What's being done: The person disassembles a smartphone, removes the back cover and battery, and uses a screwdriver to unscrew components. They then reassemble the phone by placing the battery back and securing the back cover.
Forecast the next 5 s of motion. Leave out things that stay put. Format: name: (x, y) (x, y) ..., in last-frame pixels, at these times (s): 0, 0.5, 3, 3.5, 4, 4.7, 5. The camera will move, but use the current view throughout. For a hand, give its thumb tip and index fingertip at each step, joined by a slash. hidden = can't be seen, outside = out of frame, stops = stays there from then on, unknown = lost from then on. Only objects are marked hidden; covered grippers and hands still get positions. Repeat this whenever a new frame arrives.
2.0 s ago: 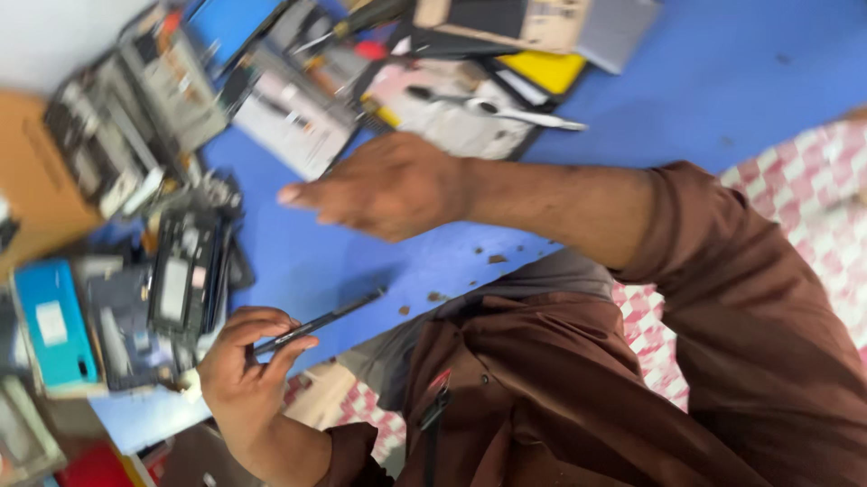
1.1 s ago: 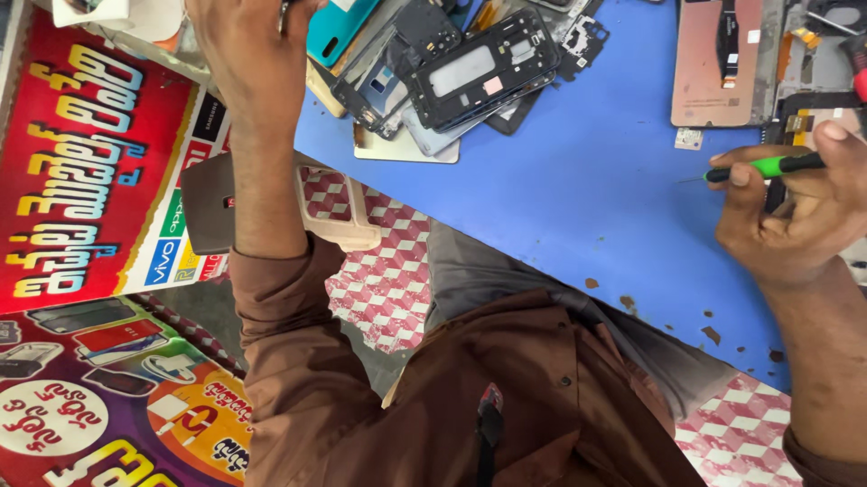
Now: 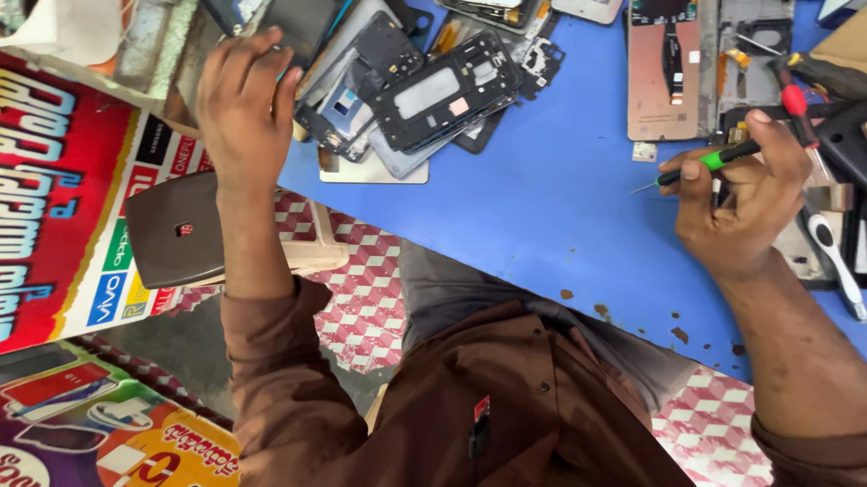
black smartphone: (293, 22) (340, 33) stops
green and black screwdriver: (707, 162) (619, 231) (506, 145) stops
black feature phone housing: hidden hidden hidden (553, 231) (515, 217) (526, 223) (528, 225)
left hand: (292, 78)/(287, 66) (579, 259)/(589, 214) (441, 177)/(428, 171) (587, 267)/(581, 172) (517, 196)/(537, 159) (535, 214)/(547, 174) (542, 219)/(551, 176)
right hand: (691, 159)/(754, 121) (587, 252)/(616, 231) unknown

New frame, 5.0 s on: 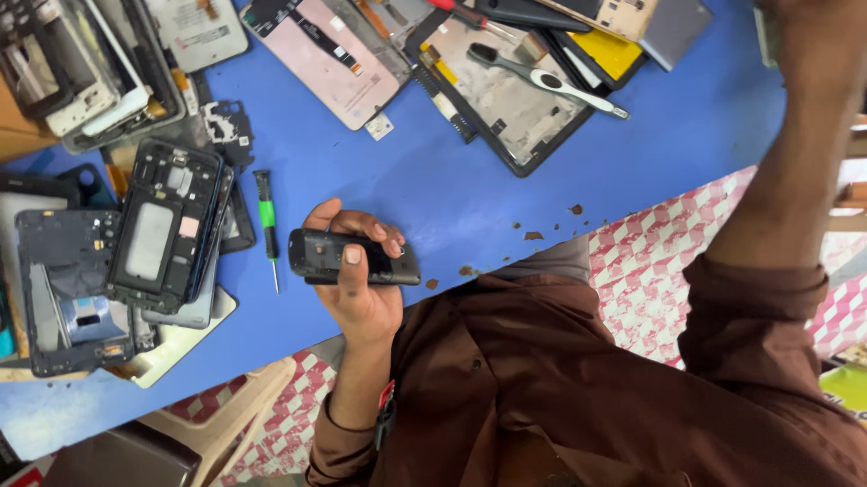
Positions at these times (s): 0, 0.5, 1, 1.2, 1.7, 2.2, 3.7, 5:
black feature phone housing: (354, 258) (353, 265) (337, 271) (329, 272) (326, 271) (312, 263) (407, 112) (396, 108)
dark grey phone back cover: hidden hidden hidden hidden hidden (326, 248) (358, 230) (279, 280)
green circuit board with screen: hidden (420, 233) (412, 216) stops
small black keypad piece: hidden (438, 218) (409, 214) (444, 153) hidden hidden hidden hidden
left hand: (356, 248)/(336, 201) (384, 249)/(354, 201) (369, 258)/(335, 207) (358, 258)/(320, 200) (352, 263)/(318, 202) (291, 286)/(303, 196) (396, 241)/(338, 189) (413, 262)/(376, 201)
right hand: (769, 23)/(798, 20) (430, 249)/(392, 193) (418, 199)/(415, 181) (454, 94)/(448, 96) unknown

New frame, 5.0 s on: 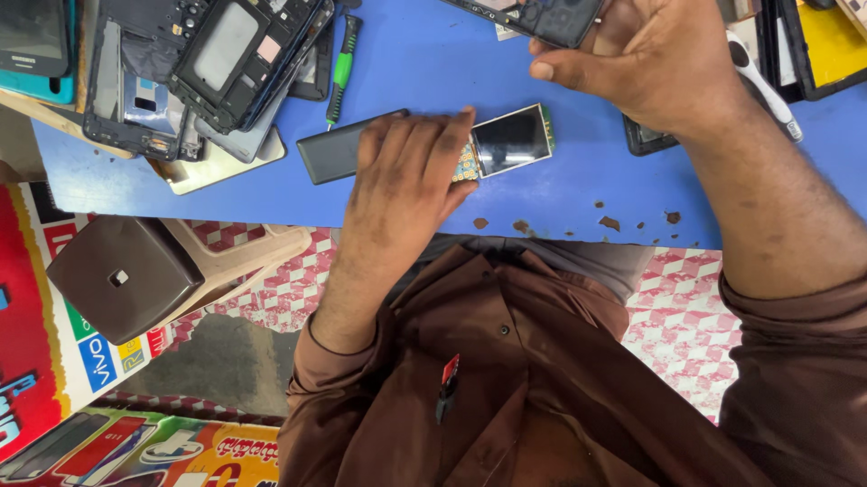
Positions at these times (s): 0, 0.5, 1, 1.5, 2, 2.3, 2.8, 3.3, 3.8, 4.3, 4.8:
black feature phone housing: (535, 14) (530, 18) (538, 97) (508, 104) (487, 90) (482, 95) (493, 100) (495, 123) (486, 64) (537, 50) (549, 49)
green circuit board with screen: (499, 145) (452, 118) (495, 84) (504, 88) hidden hidden hidden (503, 111) (491, 60) (538, 46) (550, 38)
left hand: (470, 193)/(466, 110) (437, 165)/(390, 92) (472, 159)/(438, 92) (477, 161)/(480, 114) (472, 163)/(477, 141) (454, 142)/(475, 129) (471, 149)/(485, 132) (479, 181)/(468, 107) (476, 136)/(462, 51) (518, 72)/(518, 18) (534, 79)/(524, 49)
right hand: (549, 59)/(570, 36) (567, 39)/(592, 28) (579, 55)/(531, 16) (513, 66)/(516, 30) (493, 62)/(508, 28) (518, 29)/(509, 44) (530, 50)/(521, 65) (592, 78)/(545, 74) (543, 56)/outside (555, 8)/outside (562, 19)/outside

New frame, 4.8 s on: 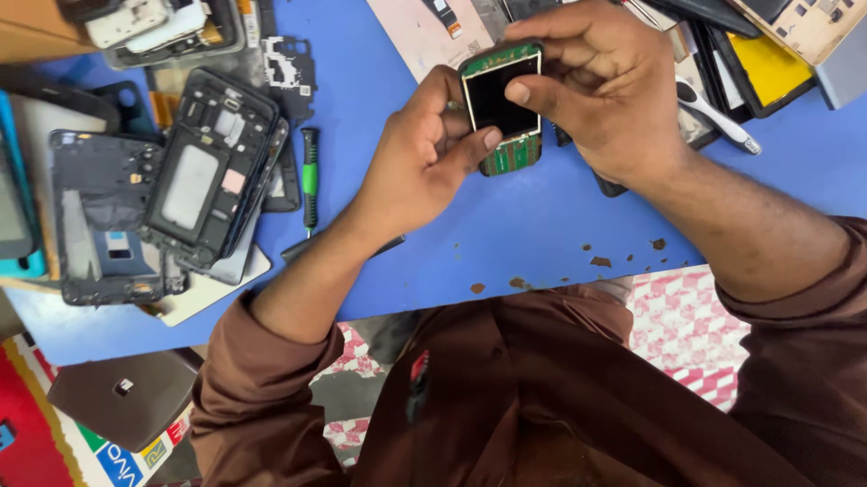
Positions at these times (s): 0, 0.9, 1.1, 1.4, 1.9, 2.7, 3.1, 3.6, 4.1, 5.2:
black feature phone housing: (504, 108) (478, 94) (474, 82) (483, 90) (487, 95) (524, 96) (535, 90) (501, 100) (491, 87) (490, 73)
green circuit board with screen: (504, 107) (477, 91) (474, 80) (482, 87) (487, 92) (522, 90) (532, 84) (498, 94) (491, 85) (490, 71)
left hand: (495, 134)/(479, 109) (479, 109)/(472, 57) (465, 99)/(463, 58) (475, 108)/(472, 64) (473, 123)/(472, 69) (511, 113)/(511, 82) (515, 115)/(490, 95) (492, 111)/(492, 93) (479, 115)/(486, 95) (477, 120)/(489, 104)
right hand: (510, 83)/(521, 33) (515, 124)/(508, 42) (506, 153)/(508, 60) (505, 154)/(509, 82) (506, 158)/(519, 102) (523, 130)/(529, 78) (548, 100)/(550, 106) (518, 90)/(509, 93) (514, 108)/(505, 66) (514, 102)/(492, 61)

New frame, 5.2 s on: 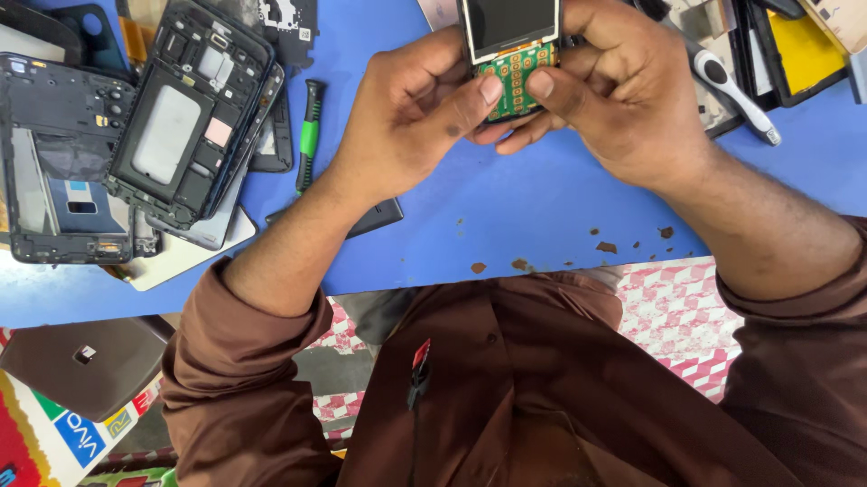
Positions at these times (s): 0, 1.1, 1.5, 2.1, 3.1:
black feature phone housing: (512, 34) (435, 19) (442, 22) (483, 26) (489, 28)
green circuit board with screen: (512, 31) (438, 22) (445, 25) (483, 23) (489, 25)
left hand: (493, 86)/(506, 69) outside (427, 12)/outside (478, 51)/outside (481, 64)/(487, 6)
right hand: (535, 69)/(515, 21) outside unknown

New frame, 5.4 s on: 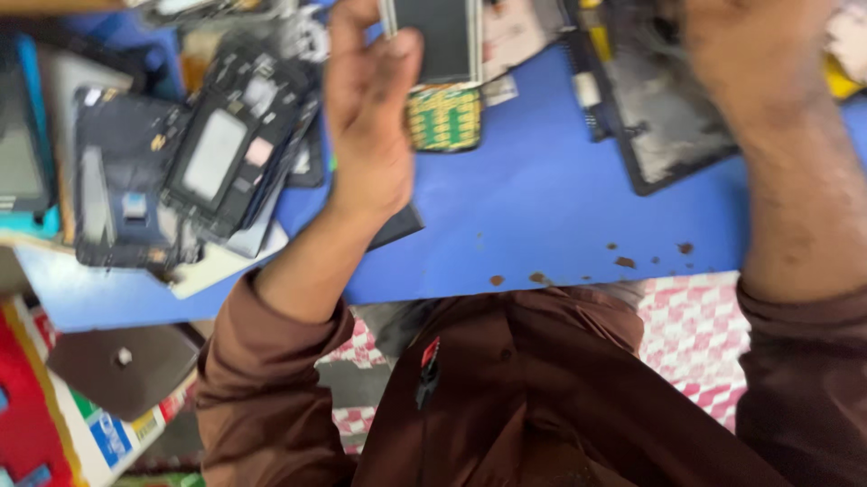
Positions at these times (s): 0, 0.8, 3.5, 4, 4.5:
black feature phone housing: (439, 61) (386, 21) (407, 57) (399, 48) (407, 49)
green circuit board with screen: (438, 58) (386, 17) (408, 55) (400, 46) (408, 47)
left hand: (405, 37)/(410, 15) (353, 7)/outside (394, 44)/(390, 13) (384, 31)/(378, 6) (394, 38)/(388, 3)
right hand: (711, 1)/(697, 14) (491, 191)/(497, 166) outside outside (790, 68)/outside

